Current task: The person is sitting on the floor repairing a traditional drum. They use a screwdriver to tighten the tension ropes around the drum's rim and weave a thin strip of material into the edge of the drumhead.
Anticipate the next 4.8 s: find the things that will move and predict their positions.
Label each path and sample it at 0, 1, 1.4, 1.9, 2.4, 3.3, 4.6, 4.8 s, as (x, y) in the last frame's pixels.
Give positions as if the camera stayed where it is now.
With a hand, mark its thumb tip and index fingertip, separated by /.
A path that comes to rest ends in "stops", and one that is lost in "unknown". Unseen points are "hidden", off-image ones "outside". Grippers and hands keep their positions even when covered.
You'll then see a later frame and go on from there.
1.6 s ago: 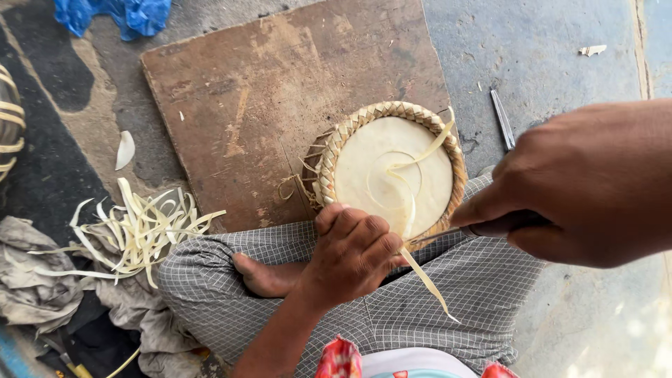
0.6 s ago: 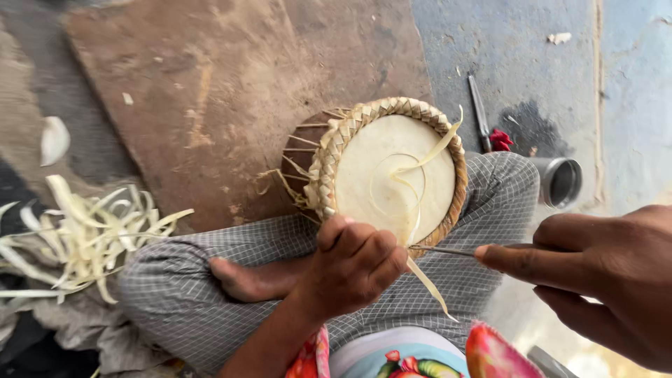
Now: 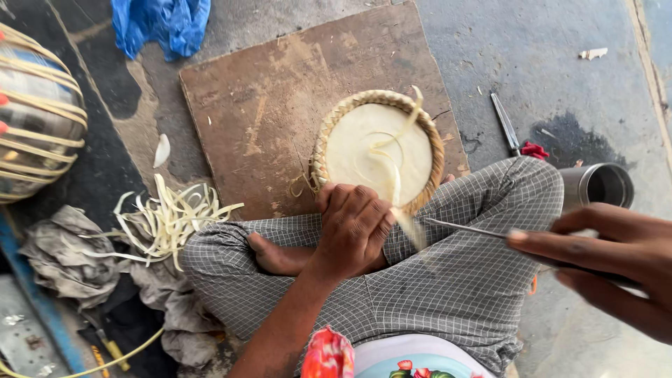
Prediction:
screwdriver with dark wooden handle: (530, 248) (488, 250) (469, 273) (482, 262) (444, 278) (419, 274) (404, 253) (405, 247)
thin pale hide strip: (403, 218) (418, 211) (419, 206) (408, 209) (402, 209) (395, 203) (401, 205) (399, 199)
left hand: (397, 216)/(389, 209) (403, 215)/(399, 204) (406, 212)/(397, 198) (401, 217)/(392, 205) (397, 221)/(391, 208) (397, 218)/(388, 212) (385, 216)/(385, 205) (383, 172)/(375, 161)
right hand: (562, 271)/(515, 236) (482, 292)/(460, 244) (457, 299)/(454, 253) (476, 277)/(468, 241) (457, 299)/(454, 262) (431, 280)/(432, 241) (430, 255)/(397, 237) (429, 249)/(396, 232)

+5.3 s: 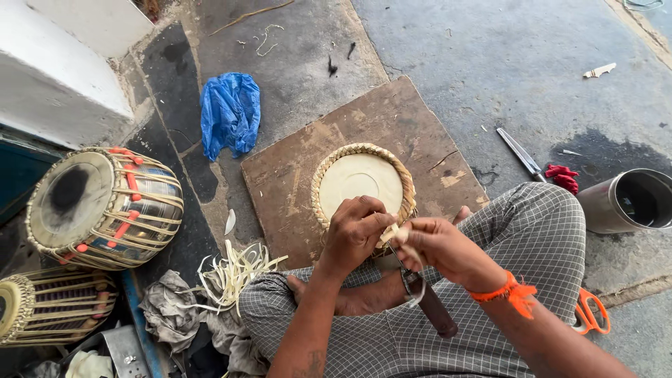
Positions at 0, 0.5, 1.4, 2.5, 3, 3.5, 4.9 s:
small wooden drum with braided rim: (363, 194) (362, 198) (353, 202) (336, 188) (334, 188) (352, 189) (349, 186)
screwdriver with dark wooden handle: (420, 289) (420, 289) (420, 289) (412, 275) (410, 275) (447, 281) (468, 347)
thin pale hide strip: (395, 234) (412, 199) (384, 230) (370, 228) (372, 226) (391, 233) (365, 222)
left hand: (388, 222)/(394, 218) (401, 228)/(377, 217) (388, 227)/(377, 226) (352, 216)/(345, 224) (358, 220)/(351, 225) (379, 236)/(374, 233) (369, 229)/(359, 222)
right hand: (403, 229)/(396, 241) (450, 231)/(442, 228) (392, 222)/(396, 196) (389, 271)/(378, 268) (382, 266)/(378, 270) (413, 280)/(405, 277) (370, 223)/(369, 215)

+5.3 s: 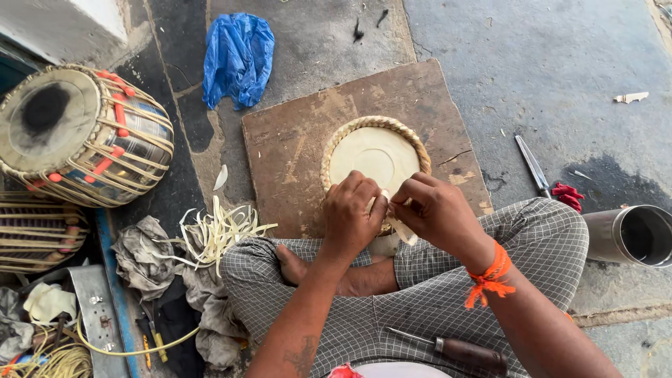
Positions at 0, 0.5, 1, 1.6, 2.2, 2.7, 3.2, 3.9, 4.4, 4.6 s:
thin pale hide strip: (395, 218) (413, 224) (415, 231) (410, 250) (409, 243) (419, 241) (413, 248) (411, 239) (440, 225) (385, 212)
left hand: (385, 199)/(379, 194) (392, 211)/(384, 201) (398, 205)/(384, 207) (396, 223)/(395, 208) (395, 225)/(390, 218) (393, 222)/(385, 217) (394, 246)/(391, 224) (393, 239)/(393, 221) (405, 225)/(396, 213) (403, 214)/(392, 204)
right hand: (394, 210)/(399, 202) (419, 220)/(421, 215) (432, 231)/(428, 241) (404, 244)/(417, 238) (417, 237)/(415, 253) (447, 253)/(441, 268) (411, 248)/(407, 252) (424, 232)/(417, 247) (503, 232)/(485, 239) (542, 118)/(510, 117)

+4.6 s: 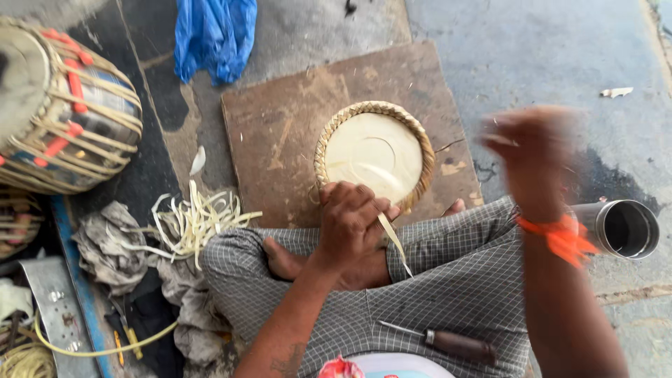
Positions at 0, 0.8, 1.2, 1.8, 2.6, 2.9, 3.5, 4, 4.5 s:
small wooden drum with braided rim: (374, 160) (372, 187) (362, 177) (352, 181) (350, 176) (342, 174) (364, 176) (373, 175) (375, 171)
screwdriver with dark wooden handle: (441, 340) (441, 340) (443, 336) (398, 134) (435, 131) (423, 196) (421, 200) (435, 207) (432, 202)
thin pale hide strip: (382, 216) (337, 119) (337, 101) (341, 111) (331, 116) (306, 116) (359, 113) (374, 111) (383, 110)
left hand: (401, 220)/(390, 208) (367, 136)/(355, 138) (370, 153)/(348, 109) (357, 153)/(339, 160) (340, 153)/(329, 161) (319, 142)/(308, 111) (376, 147)/(361, 131) (384, 148)/(376, 132) (408, 163)/(379, 126)
right hand: (549, 122)/(513, 119) (436, 219)/(443, 220) (453, 366)/(438, 324) (382, 158)/(399, 125) (407, 146)/(416, 121) (425, 222)/(420, 183) (420, 228)/(428, 186) (449, 223)/(442, 196) (428, 223)/(438, 186)

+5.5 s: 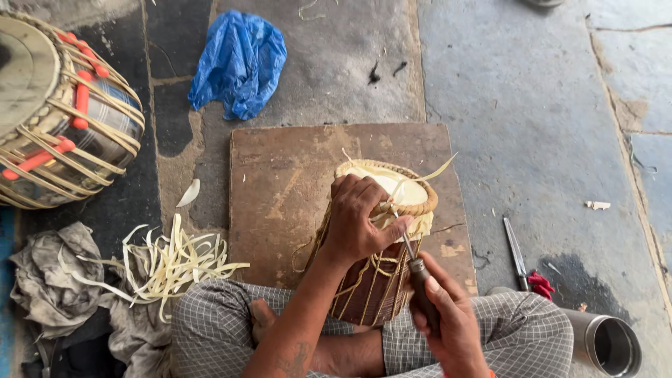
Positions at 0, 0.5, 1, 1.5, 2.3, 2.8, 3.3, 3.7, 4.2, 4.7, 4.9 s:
small wooden drum with braided rim: (376, 244) (380, 244) (382, 264) (387, 289) (393, 286) (393, 279) (390, 275) (388, 273) (387, 269) (399, 269) (402, 274)
screwdriver with dark wooden handle: (419, 271) (415, 276) (420, 322) (440, 336) (440, 336) (440, 336) (440, 336) (440, 336) (439, 334) (437, 317) (454, 334)
thin pale hide strip: (397, 185) (390, 180) (388, 203) (394, 246) (405, 218) (403, 218) (403, 210) (402, 213) (396, 206) (407, 212) (411, 215)
left hand: (411, 217)/(385, 199) (409, 220)/(386, 205) (407, 249)/(397, 234) (409, 257)/(412, 253) (416, 247)/(408, 238) (416, 241)/(397, 240) (411, 232)/(396, 233) (415, 234)/(400, 234) (416, 242)/(405, 238) (423, 254)/(418, 244) (426, 258)/(422, 248)
right hand: (433, 283)/(421, 255) (411, 291)/(408, 253) (391, 306)/(411, 265) (417, 273)/(409, 273) (431, 253)/(424, 231) (436, 254)/(430, 229) (427, 245)/(422, 227) (424, 245)/(421, 226) (419, 299)/(395, 278) (409, 316)/(409, 278) (426, 330)/(430, 289)

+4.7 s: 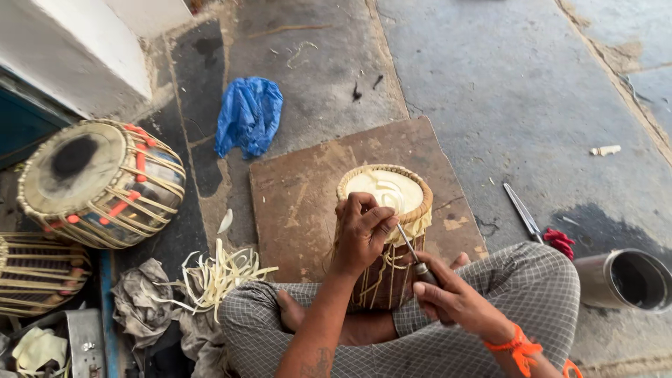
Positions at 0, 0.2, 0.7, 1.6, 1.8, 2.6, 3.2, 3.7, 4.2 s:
screwdriver with dark wooden handle: (423, 271) (431, 277) hidden hidden hidden outside (456, 284) (441, 272) (439, 269)
thin pale hide strip: (388, 196) (394, 199) (389, 195) (400, 220) (395, 229) (378, 188) stops
left hand: (398, 222)/(393, 215) (404, 225)/(399, 218) (394, 211)/(390, 213) (396, 224)/(389, 211) (397, 229)/(393, 221) (409, 235)/(386, 205) (397, 229)/(392, 211) stops
right hand: (412, 286)/(410, 255) (425, 291)/(423, 257) outside/(430, 361) (416, 256)/(426, 261) (414, 242)/(413, 249) outside (462, 309)/(464, 267) (452, 295)/(452, 260) (454, 298)/(458, 260)

